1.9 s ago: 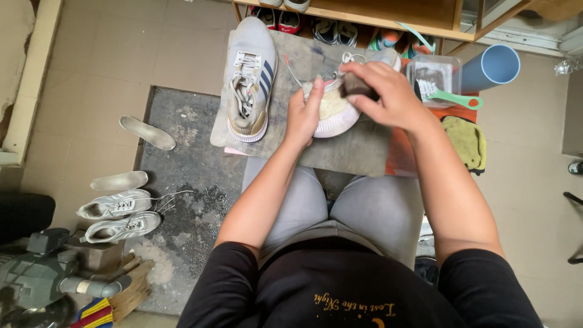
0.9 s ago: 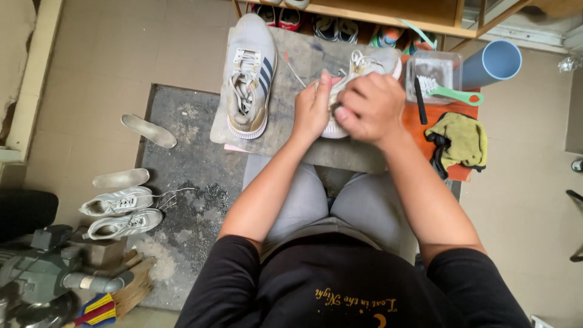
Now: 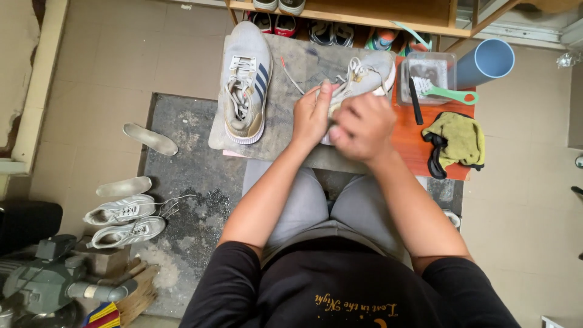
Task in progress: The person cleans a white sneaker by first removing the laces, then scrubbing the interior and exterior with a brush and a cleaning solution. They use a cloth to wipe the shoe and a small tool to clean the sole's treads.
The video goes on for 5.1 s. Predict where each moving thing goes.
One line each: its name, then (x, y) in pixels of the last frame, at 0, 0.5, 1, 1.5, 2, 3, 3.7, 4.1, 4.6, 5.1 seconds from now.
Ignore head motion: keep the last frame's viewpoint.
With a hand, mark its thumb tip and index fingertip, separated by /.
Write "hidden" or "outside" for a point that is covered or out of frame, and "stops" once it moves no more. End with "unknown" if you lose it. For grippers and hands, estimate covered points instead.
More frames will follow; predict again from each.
white sneaker with blue stripes: (353, 93) (345, 90) (335, 90) (336, 87) (333, 91) (335, 83) (333, 91) (323, 88) (344, 78) (338, 88)
brown wooden scrub brush: (348, 123) (358, 112) (362, 95) (332, 124) (355, 100) (313, 133) (387, 39) (435, 69) (447, 56) (424, 66)
left hand: (325, 84)/(339, 86) (300, 78)/(322, 88) (283, 86)/(304, 102) (285, 86)/(304, 108) (297, 96)/(305, 104) (291, 100)/(293, 115) (292, 101)/(298, 111) (295, 112)/(294, 109) (338, 129)/(337, 127) (329, 142)/(324, 146)
right hand: (330, 129)/(336, 119) (351, 112)/(352, 106) (352, 87)/(358, 87) (313, 128)/(330, 124) (336, 99)/(355, 100) (295, 133)/(311, 128) (366, 23)/(394, 33) (455, 47)/(437, 41) (443, 66)/(461, 44) (441, 77)/(441, 66)

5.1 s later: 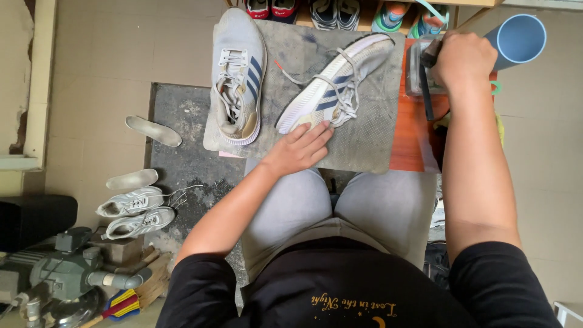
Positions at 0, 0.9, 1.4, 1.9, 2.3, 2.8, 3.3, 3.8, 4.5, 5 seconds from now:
white sneaker with blue stripes: (334, 87) (339, 85) (343, 85) (341, 86) (345, 95) (340, 95) (342, 92) stops
brown wooden scrub brush: (434, 52) (308, 125) (303, 131) (317, 113) (362, 66) (355, 74) (392, 44) (401, 30) (345, 80) (337, 95)
left hand: (326, 145)/(320, 149) (320, 130)/(296, 105) (321, 129)/(301, 106) (318, 125)/(301, 104) (326, 129)/(303, 105) (325, 128)/(302, 103) (319, 122)/(300, 100) (313, 117)/(299, 99) (307, 115)/(298, 99) (293, 107)/(301, 97)
right hand: (452, 65)/(452, 51) (308, 131)/(290, 127) (305, 140)/(293, 137) (312, 117)/(308, 109) (359, 68)/(360, 54) (358, 80)/(349, 64) (393, 55)/(395, 33) (399, 45)/(404, 20) (340, 95)/(342, 60) (334, 111)/(333, 72)

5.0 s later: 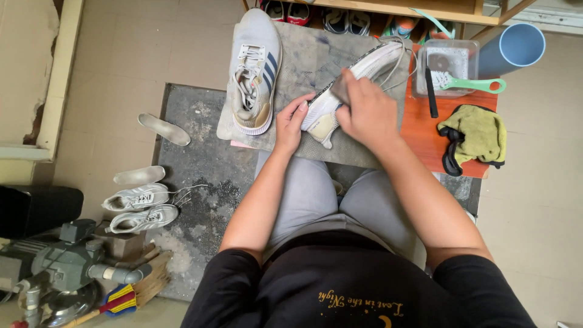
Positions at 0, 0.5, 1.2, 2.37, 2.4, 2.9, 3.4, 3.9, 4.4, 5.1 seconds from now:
white sneaker with blue stripes: (349, 87) (348, 85) (349, 82) (360, 91) (360, 91) (361, 92) (360, 89) (357, 88) (354, 92) (353, 94)
brown wooden scrub brush: (348, 91) (338, 93) (330, 104) (416, 140) (419, 139) (513, 81) (455, 64) (459, 68) stops
thin black toothbrush: (431, 93) (431, 93) (431, 93) (431, 93) (431, 93) (431, 93) (431, 93) (443, 82) (468, 61) (448, 91)
left hand: (305, 103)/(313, 94) (301, 100)/(311, 95) (301, 102)/(315, 88) (348, 144)/(324, 99) (346, 143)/(324, 99) (335, 135)/(318, 100) (334, 136)/(318, 100) (324, 130)/(304, 92) (327, 125)/(303, 87) (329, 128)/(304, 90)
right hand: (344, 107)/(345, 70) (328, 104)/(322, 78) (313, 115)/(329, 92) (407, 138)/(422, 119) (409, 137)/(424, 119) (501, 93)/(529, 62) (464, 65)/(460, 61) (450, 104)/(451, 79) (481, 87)/(473, 93) (453, 110)/(454, 121)

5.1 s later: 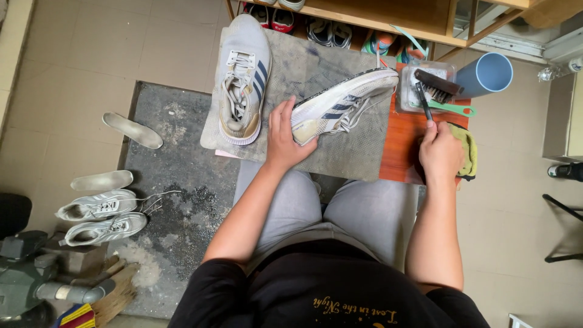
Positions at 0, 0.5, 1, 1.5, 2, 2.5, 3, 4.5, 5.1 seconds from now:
white sneaker with blue stripes: (341, 105) (341, 105) (341, 105) (338, 105) (344, 105) (343, 104) (342, 104) (339, 116) (354, 112)
thin black toothbrush: (425, 106) (359, 112) (339, 112) (333, 121) (322, 127) (330, 131) (340, 116) (394, 115) (411, 110)
left hand: (315, 136)/(292, 98) (316, 137)/(293, 100) (313, 137)/(296, 105) (312, 135)/(295, 105) (317, 137)/(296, 106) (322, 139)/(298, 106) (320, 139)/(297, 107) (303, 147)/(293, 110) (336, 140)/(314, 103)
right hand: (430, 124)/(431, 134) (364, 112)/(380, 116) (331, 107)/(357, 116) (325, 117)/(354, 128) (333, 138)/(322, 120) (342, 141)/(331, 128) (350, 126)/(339, 111) (393, 114)/(402, 120) (400, 105)/(419, 116)

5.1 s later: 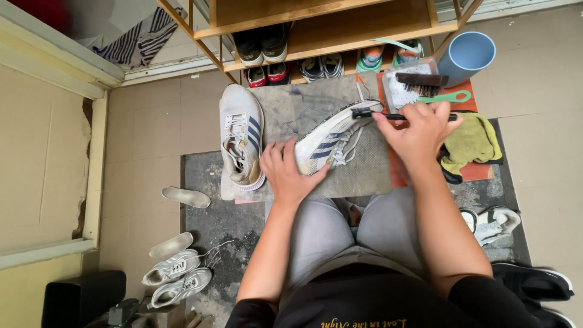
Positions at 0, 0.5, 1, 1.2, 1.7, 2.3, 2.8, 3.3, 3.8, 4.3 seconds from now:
thin black toothbrush: (394, 116) (398, 110) (392, 113) (397, 112) (398, 114) (410, 114) (405, 115) (392, 117) (388, 119) (386, 120)
left hand: (327, 165)/(295, 140) (337, 125)/(327, 120) stops
right hand: (378, 116)/(401, 120) (389, 107)/(409, 121) (377, 110)/(398, 121) (383, 107)/(404, 121) (386, 108)/(404, 123) (395, 109)/(415, 123) (390, 109)/(409, 125) (375, 111)/(395, 126) (370, 113)/(391, 128) (369, 113)/(389, 128)

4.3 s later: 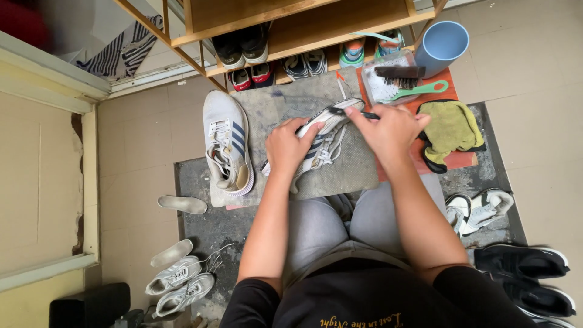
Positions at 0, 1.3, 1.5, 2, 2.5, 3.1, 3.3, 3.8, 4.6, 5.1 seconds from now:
thin black toothbrush: (367, 115) (393, 109) (376, 113) (378, 112) (393, 109) (379, 111) (360, 118) (351, 107) (348, 103) (345, 105)
right hand: (349, 110)/(371, 122) (376, 104)/(396, 119) (356, 108)/(379, 121) (360, 107)/(381, 120) (374, 103)/(393, 120) (362, 106)/(383, 118) (342, 115)/(364, 122) (332, 104)/(357, 112) (325, 105)/(352, 110) (325, 108)/(350, 111)

